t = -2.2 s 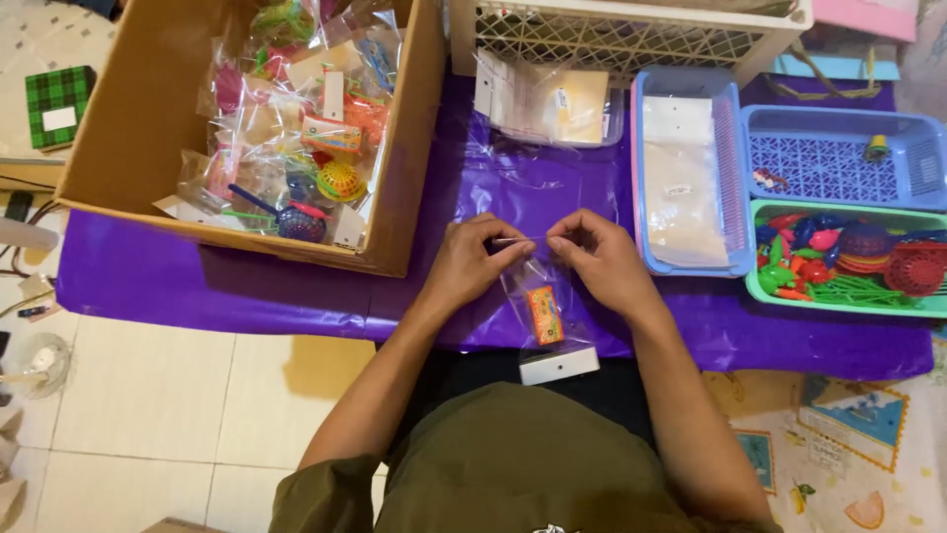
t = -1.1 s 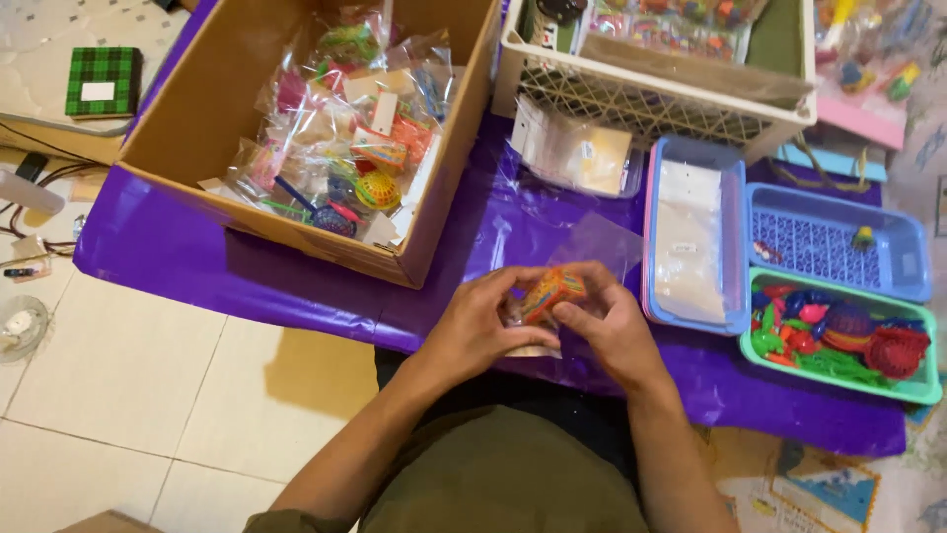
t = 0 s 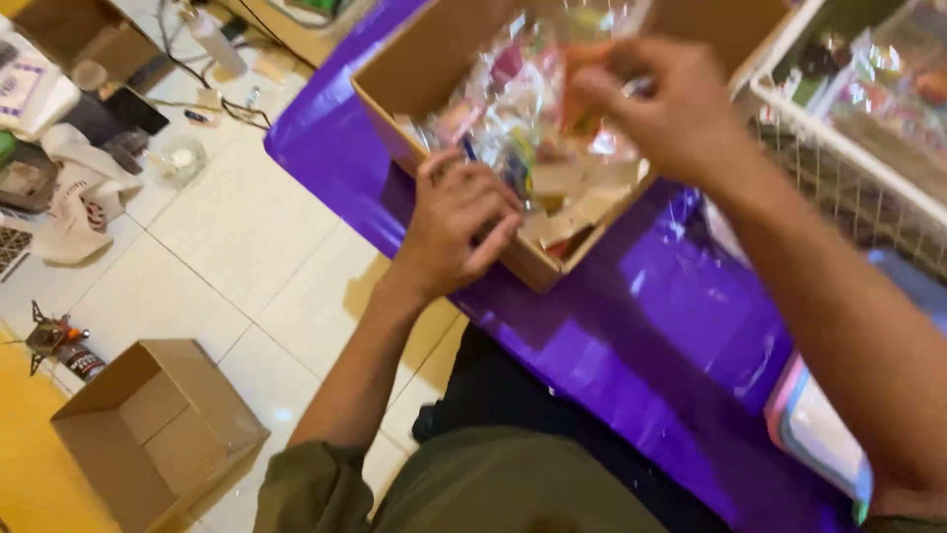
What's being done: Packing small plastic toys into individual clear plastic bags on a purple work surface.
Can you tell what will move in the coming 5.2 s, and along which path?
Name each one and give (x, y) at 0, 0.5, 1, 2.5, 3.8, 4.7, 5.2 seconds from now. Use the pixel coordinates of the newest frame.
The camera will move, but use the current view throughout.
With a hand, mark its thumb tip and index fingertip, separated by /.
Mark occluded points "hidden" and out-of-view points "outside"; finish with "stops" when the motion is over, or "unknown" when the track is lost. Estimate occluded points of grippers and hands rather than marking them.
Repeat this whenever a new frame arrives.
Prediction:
orange toy box in clear bag: (584, 92) (513, 136) (513, 135) (510, 108) stops
clear plastic bag with white header: (847, 372) (847, 372) (847, 372) (847, 372) (855, 373) outside (725, 407)
left hand: (520, 218)/(513, 220) (512, 204)/(504, 222) (521, 200)/(527, 228) (803, 437)/(830, 423) (855, 467)/(883, 441) (860, 513)/(942, 463) (757, 364)/(752, 353)
right hand: (577, 81)/(575, 89) (523, 148)/(540, 113) (528, 148)/(553, 120) (875, 489)/(898, 462) (894, 477)/(906, 474) outside (939, 532)/outside

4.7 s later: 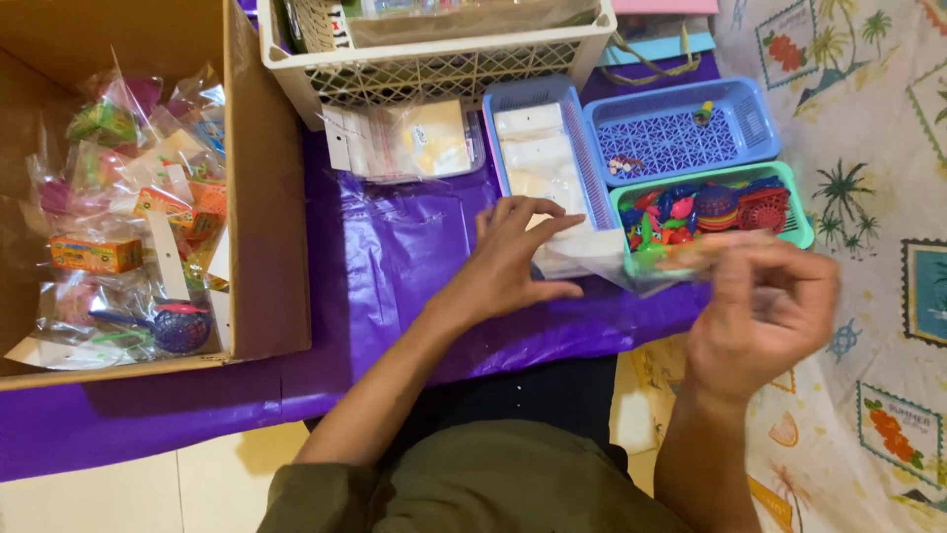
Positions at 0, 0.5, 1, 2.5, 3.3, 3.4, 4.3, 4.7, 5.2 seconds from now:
clear plastic bag with white header: (651, 259) (486, 299) (422, 334) (422, 332) (425, 332) (423, 329) (415, 325) (422, 312) (426, 311)
left hand: (580, 295)/(583, 221) (424, 278)/(420, 271) (354, 328)/(345, 310) (437, 351)/(424, 306) (438, 350)/(419, 304) (437, 346)/(421, 299) (443, 326)/(446, 315) (457, 326)/(459, 305) (463, 327)/(455, 288)
right hand: (729, 239)/(747, 258) (590, 280)/(607, 282) (497, 317)/(502, 311) (561, 277)/(553, 271) (492, 339)/(489, 332) (490, 340)/(486, 332) (497, 339)/(472, 315) (673, 277)/(665, 261) (784, 214)/(765, 180)

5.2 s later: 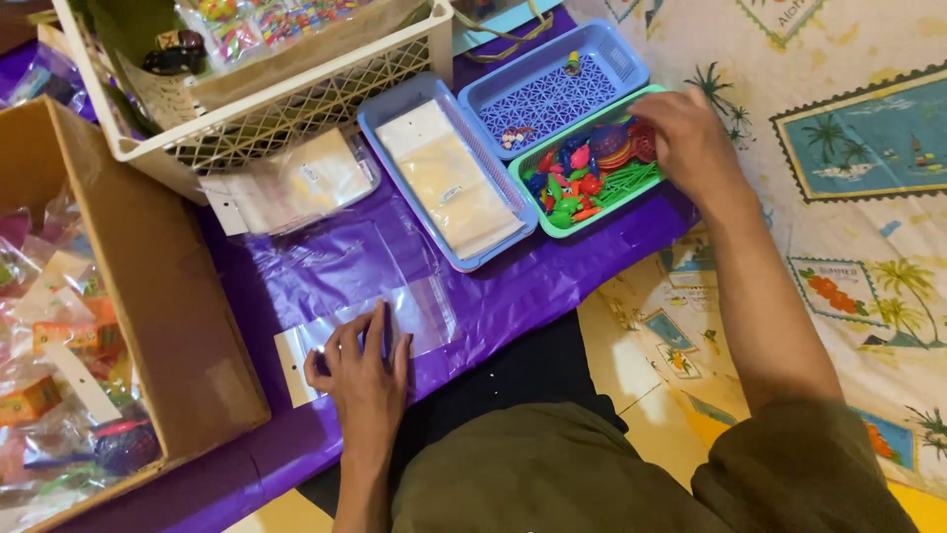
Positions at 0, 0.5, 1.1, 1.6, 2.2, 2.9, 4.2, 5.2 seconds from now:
blue toy strainer: hidden hidden (599, 89) (303, 309) (315, 300) (312, 299) (295, 314) (299, 293)
left hand: (405, 341)/(383, 306) (406, 338)/(389, 310) (399, 335)/(386, 313) (281, 328)/(267, 300) (303, 305)/(287, 289) (295, 307)/(286, 295) (289, 312)/(273, 300) (303, 310)/(263, 292)
right hand: (659, 132)/(630, 107) (646, 119)/(607, 104) (637, 111)/(629, 118) (344, 318)/(334, 278) (323, 274)/(316, 261) (321, 281)/(303, 269) (316, 300)/(308, 297) (323, 275)/(318, 258)

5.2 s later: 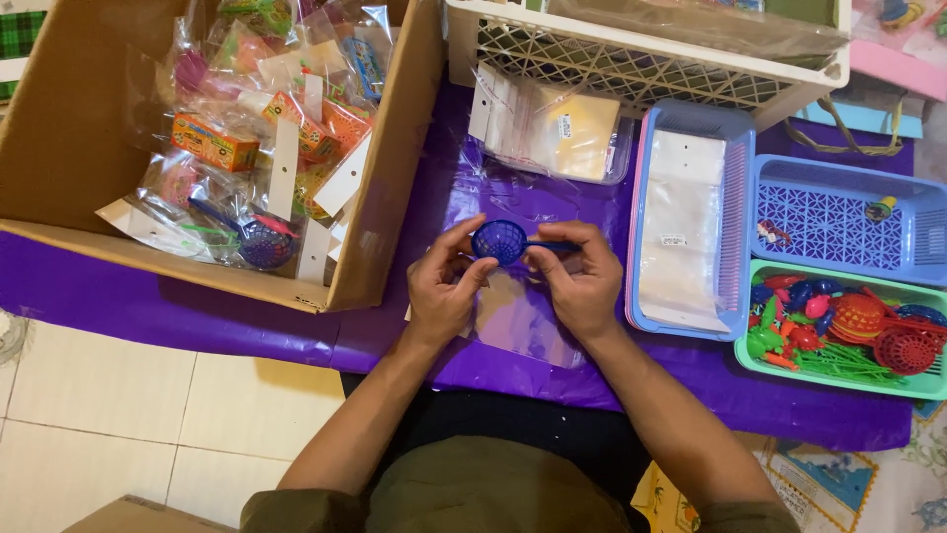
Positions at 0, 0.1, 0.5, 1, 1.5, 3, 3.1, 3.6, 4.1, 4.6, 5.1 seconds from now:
blue toy strainer: (502, 241) (500, 240) (501, 231) (508, 238) (507, 237) (497, 269) (493, 273) (493, 262) (495, 260) (501, 262) (502, 263)
left hand: (492, 258)/(475, 217) (492, 258)/(471, 215) (487, 246)/(490, 217) (509, 255)/(504, 213) (499, 259)/(494, 208) (515, 289)/(503, 249) (518, 294)/(509, 246) (519, 281)/(494, 223) (522, 284)/(497, 219) (522, 297)/(497, 219) (512, 296)/(506, 229)
right hand: (534, 243)/(544, 225) (540, 243)/(550, 228) (539, 239)/(548, 234) (525, 258)/(531, 247) (499, 281)/(490, 277) (527, 259)/(517, 258) (525, 256)/(515, 259) (531, 255)/(538, 254) (534, 249)/(542, 247) (543, 245)/(550, 247) (544, 249)/(550, 253)

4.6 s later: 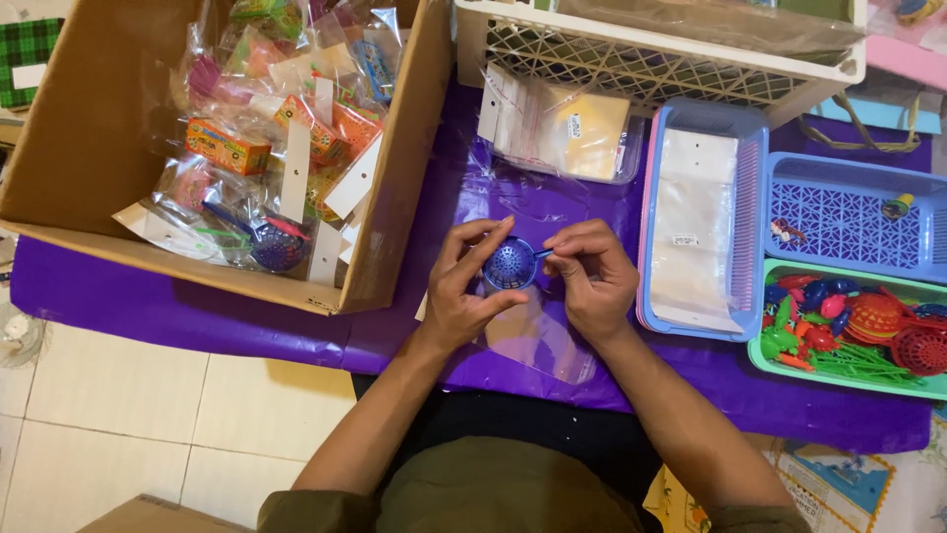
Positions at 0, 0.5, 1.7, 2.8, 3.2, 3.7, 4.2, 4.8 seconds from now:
blue toy strainer: (511, 265) (511, 266) (538, 320) (594, 372) (590, 362) (564, 345) (542, 351) (535, 340)
left hand: (532, 299)/(506, 222) (521, 299)/(515, 233) (513, 292)/(507, 245) (558, 356)/(554, 344) (560, 351)/(557, 345) (561, 352)/(559, 344) (559, 372)/(565, 337) (556, 373)/(564, 338)
right hand: (553, 248)/(559, 250) (553, 252)/(559, 255) (573, 321)/(575, 322) (631, 394)/(619, 390) (628, 382)/(616, 378) (589, 363)/(583, 361) (585, 362)/(578, 356) (570, 356)/(576, 348)

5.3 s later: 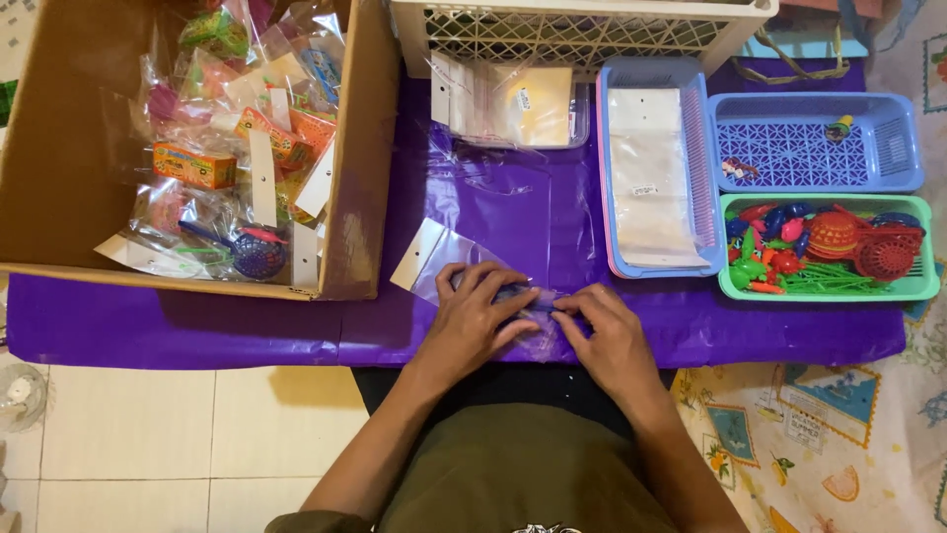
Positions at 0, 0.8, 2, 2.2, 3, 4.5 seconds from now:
clear plastic bag with white header: (478, 283) (492, 246) (490, 272) (487, 272) (506, 265) (519, 263)
blue toy strainer: (507, 302) (507, 267) (500, 270) (497, 269) (509, 262) (520, 260)
left hand: (537, 328)/(536, 295) (517, 323)/(506, 311) (538, 351)/(537, 344) (538, 350)/(535, 344) (496, 285)/(537, 271) (520, 270)/(529, 243)
right hand: (555, 316)/(554, 306) (543, 318)/(553, 317) (532, 299)/(541, 301) (531, 298)/(544, 304) (780, 318)/(774, 307) (923, 265)/(941, 270)

